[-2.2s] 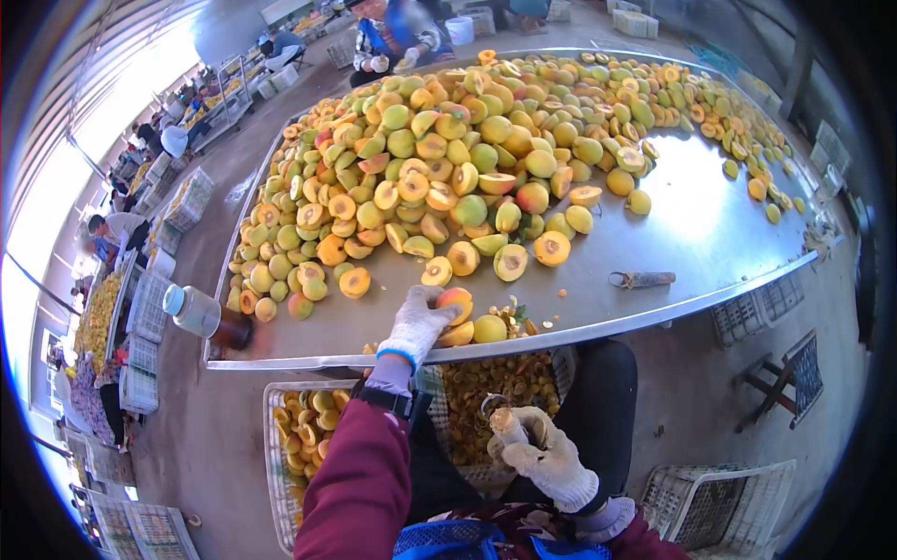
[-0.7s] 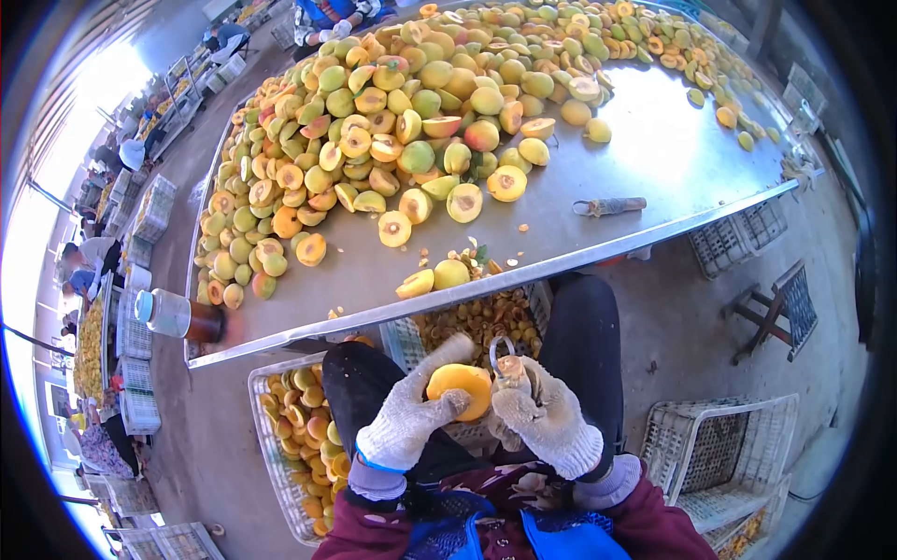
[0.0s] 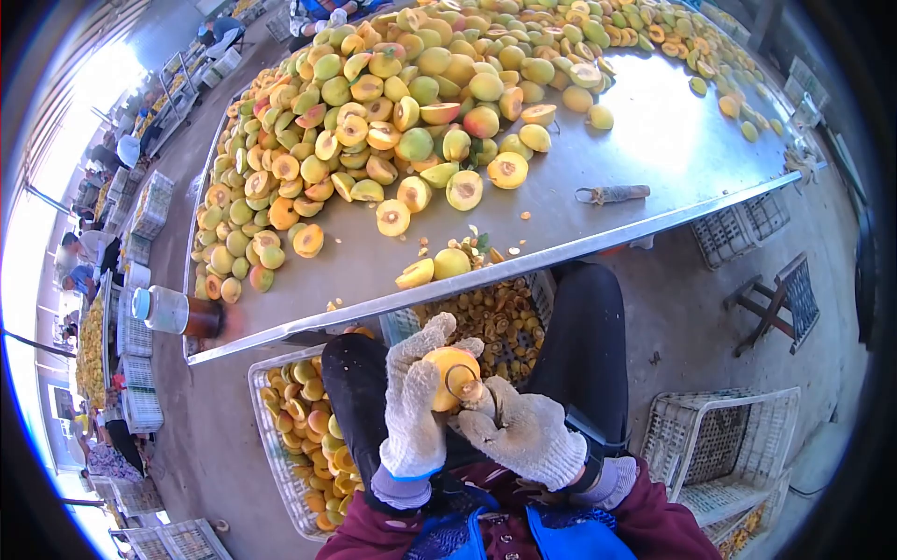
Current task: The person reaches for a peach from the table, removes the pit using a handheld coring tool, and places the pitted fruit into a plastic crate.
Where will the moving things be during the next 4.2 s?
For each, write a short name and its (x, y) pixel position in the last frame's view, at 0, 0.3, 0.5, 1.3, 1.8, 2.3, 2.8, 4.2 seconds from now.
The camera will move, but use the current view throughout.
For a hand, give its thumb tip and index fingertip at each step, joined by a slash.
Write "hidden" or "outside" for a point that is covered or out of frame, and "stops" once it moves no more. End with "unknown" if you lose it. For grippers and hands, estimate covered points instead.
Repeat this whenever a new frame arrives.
coring tool with metal loop: (468, 388) (473, 405) (483, 403) (493, 399) (498, 418) (501, 399) (452, 387) (491, 377)
orange peach half with red blush: (448, 377) (462, 374) (475, 369) (468, 375) (434, 371) (404, 367) hidden hidden
yellow peach half: (415, 274) (415, 274) (415, 274) (415, 274) (415, 274) (415, 274) (415, 274) (435, 353)
left hand: (425, 368)/(438, 330) (446, 378)/(455, 338) (471, 370)/(471, 333) (490, 357)/(499, 333) (518, 380)/(530, 354) (369, 338)/(404, 319) (326, 382)/(312, 365) (439, 347)/(438, 316)
right hand: (461, 418)/(482, 399) (463, 431)/(459, 433) (474, 422)/(471, 436) (494, 407)/(485, 449) (512, 408)/(496, 446) (508, 429)/(489, 449) (457, 410)/(455, 432) (472, 411)/(486, 382)

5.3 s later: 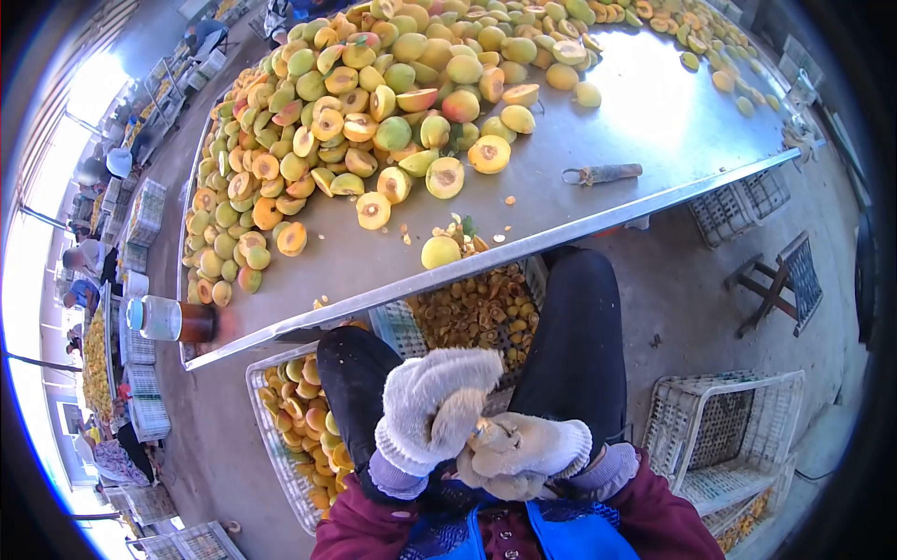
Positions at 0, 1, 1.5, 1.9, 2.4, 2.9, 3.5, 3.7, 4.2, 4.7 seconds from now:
coring tool with metal loop: (485, 427) (449, 377) (421, 381) (445, 381) (481, 367) (469, 365) (474, 380) (488, 391) (491, 395) (494, 399)
yellow-green peach half: (440, 253) (440, 253) (440, 253) (440, 253) (418, 218) (444, 346) (473, 358) (488, 357) (494, 367) (501, 378)
left hand: (474, 384)/(476, 355) (307, 390)/(295, 384) (327, 381)/(301, 367) (396, 271)/(394, 241) (424, 211)/(419, 201) (409, 312)/(459, 304) (440, 328)/(468, 313) (475, 338)/(485, 326) (523, 374)/(521, 339) (474, 339)/(510, 338)
right hand: (478, 465)/(476, 476) (444, 414)/(449, 423) (415, 415)/(424, 421) (433, 414)/(442, 411) (465, 399)/(468, 393) (457, 397)/(476, 380) (457, 414)/(473, 395) (470, 421)/(473, 429) (487, 436)/(485, 449) (513, 440)/(493, 452)

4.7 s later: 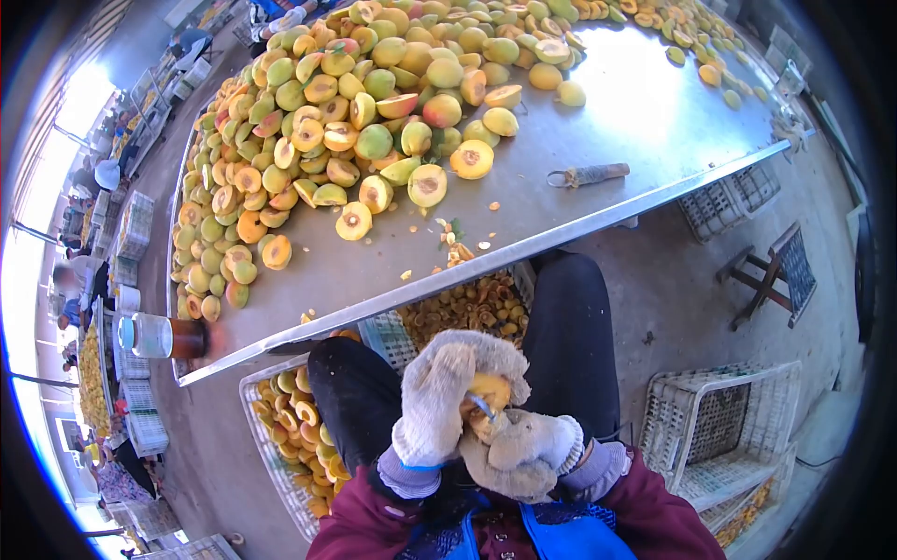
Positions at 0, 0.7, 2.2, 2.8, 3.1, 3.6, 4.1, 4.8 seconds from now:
coring tool with metal loop: (482, 414) (470, 391) (422, 393) (464, 372) (466, 376) (475, 369) (482, 366) (457, 410)
yellow-green peach half: (488, 393) (366, 388) hidden hidden hidden hidden hidden hidden
orange-yellow peach half: (471, 158) (471, 158) (471, 158) (471, 158) (471, 158) (451, 196) (416, 264) (444, 405)
large red-skinned peach half: hidden hidden hidden (406, 113) (410, 172) stops
left hand: (458, 358)/(496, 353) (321, 354)/(366, 346) (394, 374)/(392, 347) (440, 158)/(423, 129) (432, 222)/(414, 201) (507, 162)/(503, 141) (391, 224)/(430, 231) (419, 368)/(468, 362)
right hand: (502, 455)/(483, 467) (477, 431)/(473, 443) (403, 416)/(421, 397) (448, 391)/(465, 373) (455, 395)/(468, 380) (465, 386)/(480, 369) (467, 397)/(475, 373) (447, 447)/(463, 417)

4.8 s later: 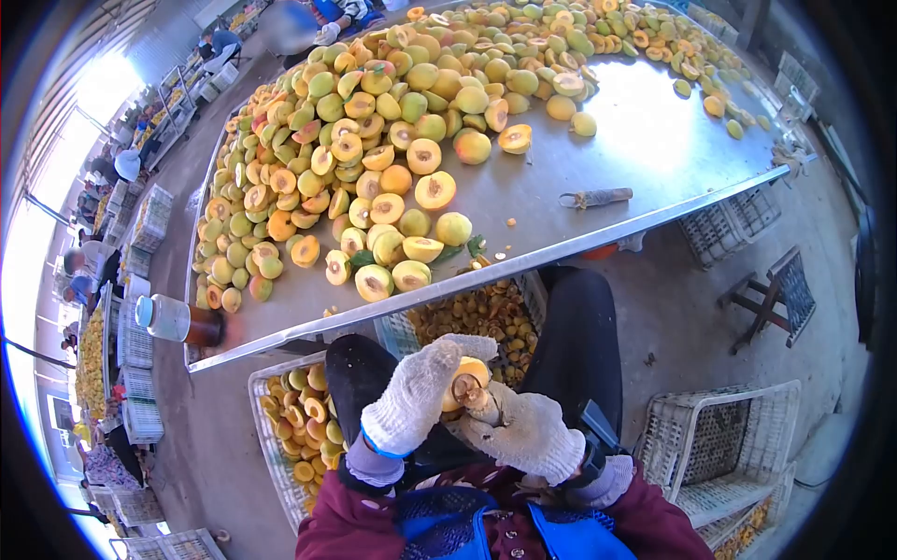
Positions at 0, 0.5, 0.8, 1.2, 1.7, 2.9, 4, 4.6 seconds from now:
coring tool with metal loop: (472, 393) (453, 405) (437, 413) (447, 414) (464, 425) (463, 424) (454, 378) (459, 380)
orange-yellow peach half: (464, 381) (423, 389) (412, 407) (429, 405) (453, 401) (466, 401) hidden hidden
yellow-green peach half: (373, 283) (373, 283) (373, 283) (373, 283) (373, 283) (373, 283) (384, 305) (444, 357)
left hand: (445, 344)/(486, 348) (379, 368)/(419, 335) (377, 408)/(393, 356) unknown
right hand: (461, 426)/(477, 402) (436, 436)/(453, 402) (421, 451)/(439, 420) (425, 446)/(440, 422) (442, 449)/(445, 458) (476, 460)/(459, 473) (438, 404)/(445, 408) (442, 403)/(453, 388)

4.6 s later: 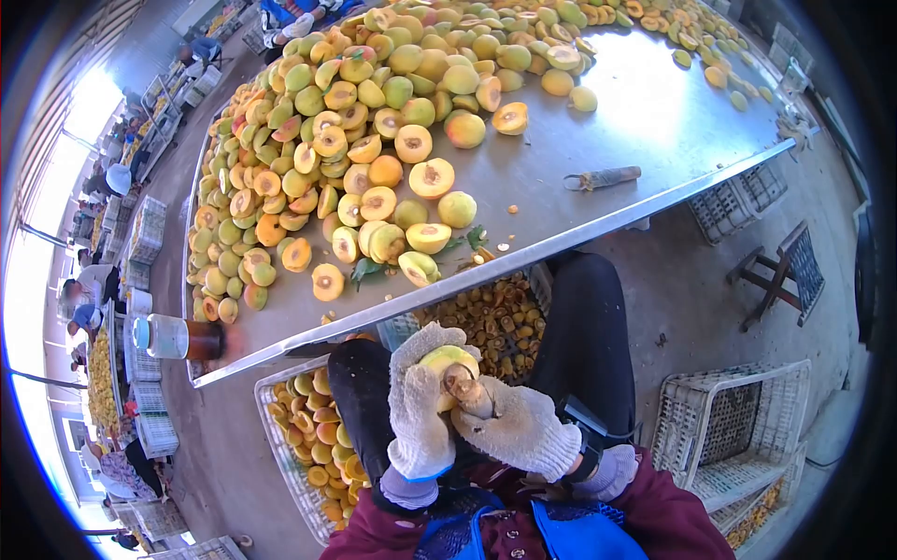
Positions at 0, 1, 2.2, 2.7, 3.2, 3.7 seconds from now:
coring tool with metal loop: (467, 391) hidden (457, 391) (450, 398) (464, 412) (477, 403)
yellow peach half: (327, 281) (327, 281) (343, 292) (429, 383) (455, 395) (460, 388)
left hand: (417, 373)/(437, 333) (504, 411)/(506, 376) (342, 286)/(338, 272) (405, 352)/(435, 349) (461, 373)/(458, 366) (443, 365)/(463, 340)
right hand: (450, 417)/(461, 398) (501, 460)/(481, 468) (444, 423)/(454, 424) (439, 428)/(453, 402) (453, 437)/(466, 417) (461, 438)/(467, 440)

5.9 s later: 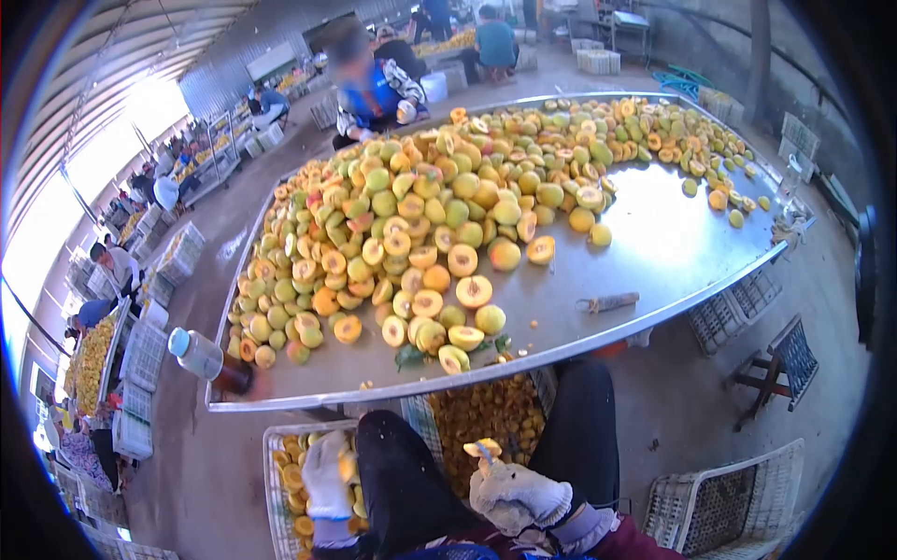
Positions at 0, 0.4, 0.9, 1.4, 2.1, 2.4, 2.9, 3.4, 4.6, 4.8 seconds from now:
coring tool with metal loop: (488, 462) (465, 487) (475, 465) (490, 443) (499, 446) (495, 455) (490, 456) (491, 457) (508, 477) (507, 476)
green-skinned peach half: (453, 360) (453, 360) (453, 360) (463, 359) (482, 413) (470, 429) (478, 440) (483, 435) (502, 450) (508, 448)
left hand: (341, 454)/(342, 441) (437, 470)/(439, 446) (466, 450)/(468, 437) (465, 368)/(453, 347) (460, 419)/(471, 384) (438, 403)/(476, 397) (461, 398)/(499, 418) (485, 453)/(485, 407) (522, 455)/(532, 433) (520, 447)/(531, 431)
right hand: (481, 492)/(482, 503) (447, 506)/(459, 511) (467, 476)/(480, 454) (489, 460)/(490, 442) (484, 467)/(497, 447) (482, 474)/(497, 454) (482, 470)/(502, 453) (482, 472)/(502, 457) (513, 491)/(493, 501) (514, 488)/(494, 498)

